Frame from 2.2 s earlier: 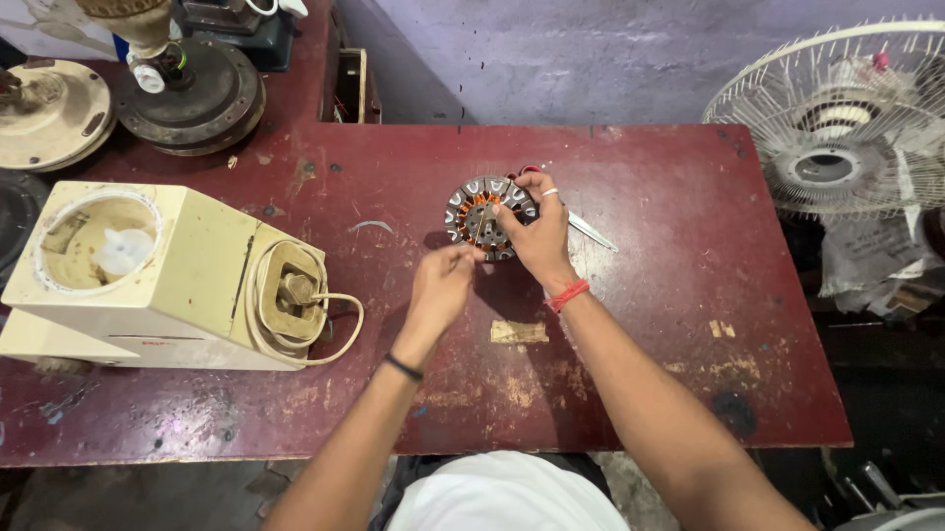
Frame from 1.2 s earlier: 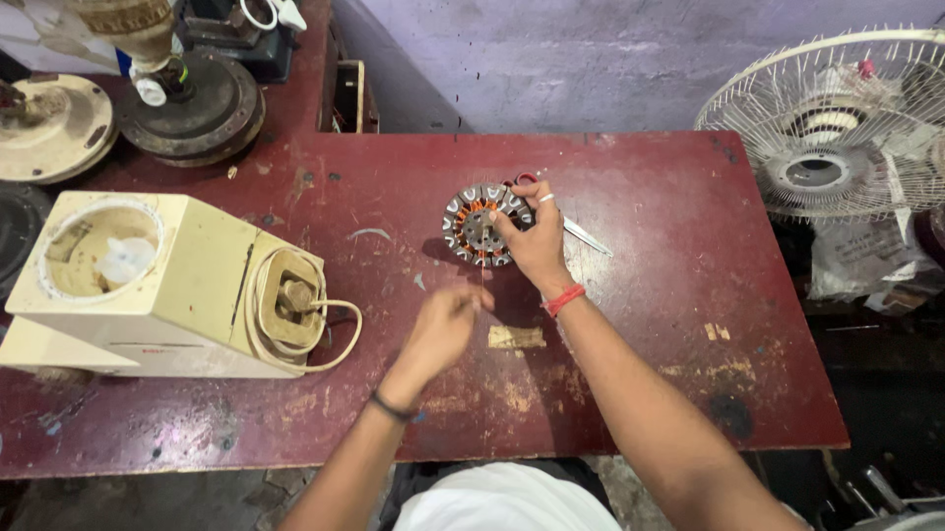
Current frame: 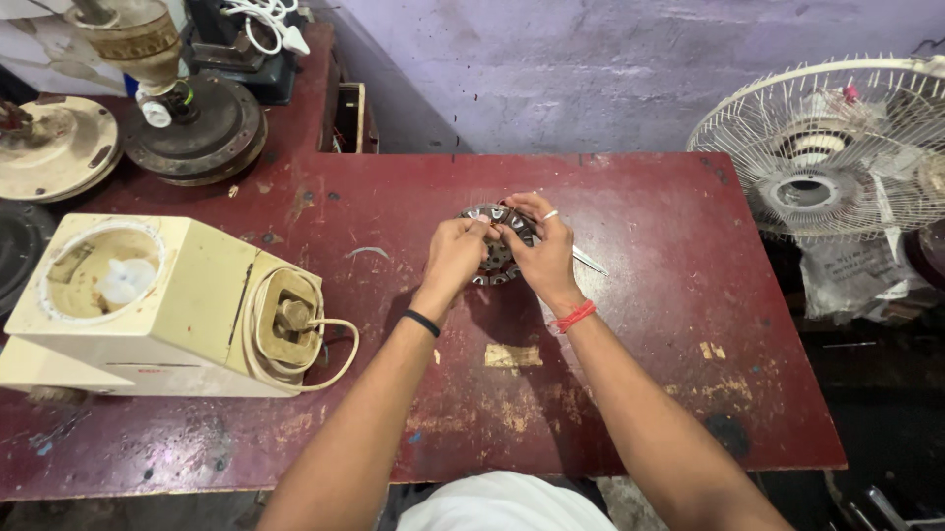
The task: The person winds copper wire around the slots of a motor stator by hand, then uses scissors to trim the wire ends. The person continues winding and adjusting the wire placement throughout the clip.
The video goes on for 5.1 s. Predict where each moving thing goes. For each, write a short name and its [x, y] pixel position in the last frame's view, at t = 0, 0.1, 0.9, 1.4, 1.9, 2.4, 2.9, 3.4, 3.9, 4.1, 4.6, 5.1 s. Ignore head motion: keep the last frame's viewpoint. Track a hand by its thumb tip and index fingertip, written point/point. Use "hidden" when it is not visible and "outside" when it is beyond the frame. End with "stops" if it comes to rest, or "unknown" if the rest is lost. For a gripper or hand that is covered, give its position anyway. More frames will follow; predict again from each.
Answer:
left hand: [483, 216]/[494, 240] [482, 216]/[494, 239] [485, 226]/[493, 248] [477, 220]/[489, 242] [471, 225]/[484, 246] [465, 248]/[477, 271] [462, 257]/[474, 277] [455, 279]/[468, 266] [453, 277]/[467, 274] [456, 276]/[469, 275] [459, 282]/[471, 281] [443, 328]/[460, 328]
right hand: [501, 226]/[512, 197] [501, 226]/[507, 196] [501, 225]/[494, 210] [491, 220]/[484, 213] [488, 225]/[485, 219] [488, 240]/[485, 214] stops

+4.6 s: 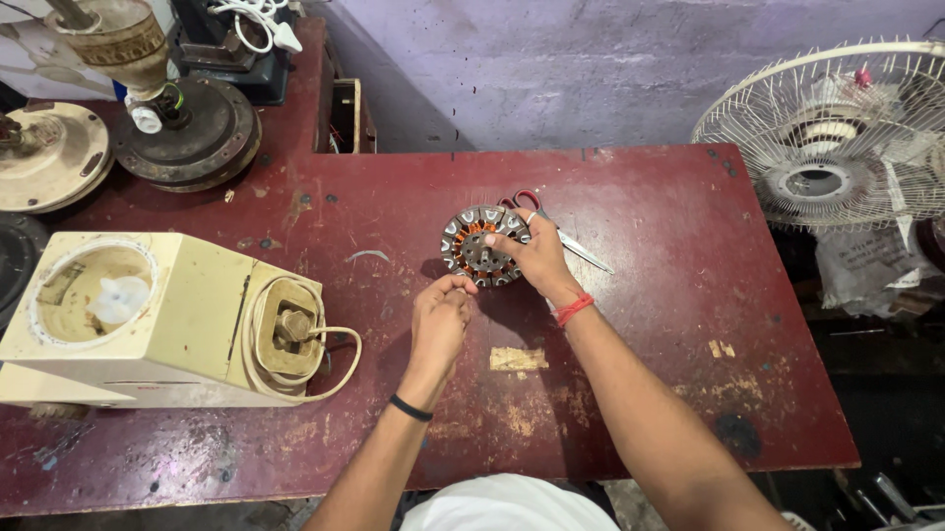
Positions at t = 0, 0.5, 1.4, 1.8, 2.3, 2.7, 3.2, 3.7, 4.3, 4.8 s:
left hand: [463, 291]/[475, 290] [447, 337]/[464, 337] [463, 250]/[454, 235] stops
right hand: [489, 239]/[492, 224] [489, 239]/[491, 221] [481, 231]/[485, 223] [482, 233]/[483, 226] [495, 224]/[494, 213] [485, 275]/[480, 248] [451, 455]/[438, 454] [473, 286]/[459, 249] [452, 499]/[432, 494] [467, 287]/[479, 294]

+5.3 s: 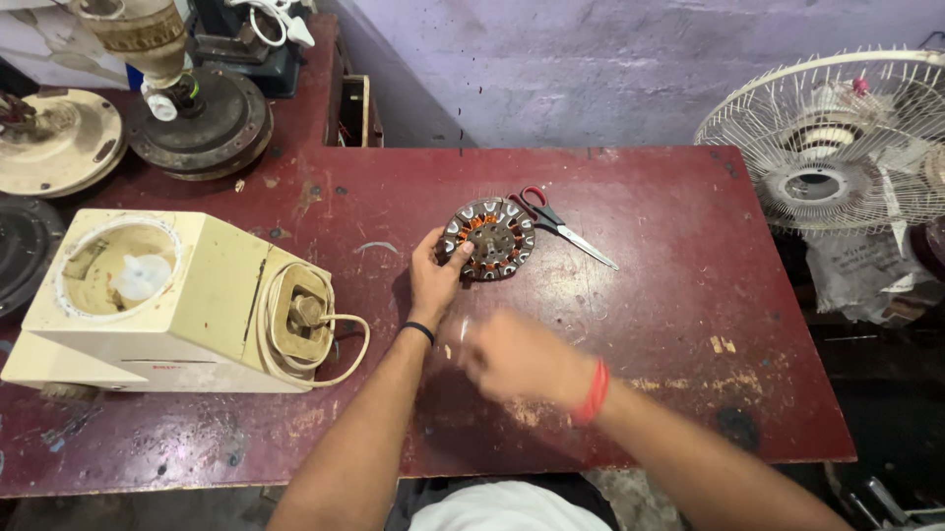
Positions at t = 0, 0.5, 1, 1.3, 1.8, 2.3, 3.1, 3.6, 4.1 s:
left hand: [471, 244]/[462, 230] [469, 243]/[460, 229] [470, 243]/[462, 229] [467, 243]/[460, 228] [470, 242]/[461, 227] [469, 296]/[479, 297] [470, 192]/[461, 195] [472, 214]/[463, 215] [482, 213]/[485, 226]
right hand: [477, 362]/[457, 347] [484, 321]/[472, 317] [487, 305]/[460, 285] [481, 260]/[484, 264] [472, 404]/[441, 390] [502, 249]/[478, 233] [500, 227]/[497, 193] [499, 222]/[496, 188] [494, 218]/[491, 193]

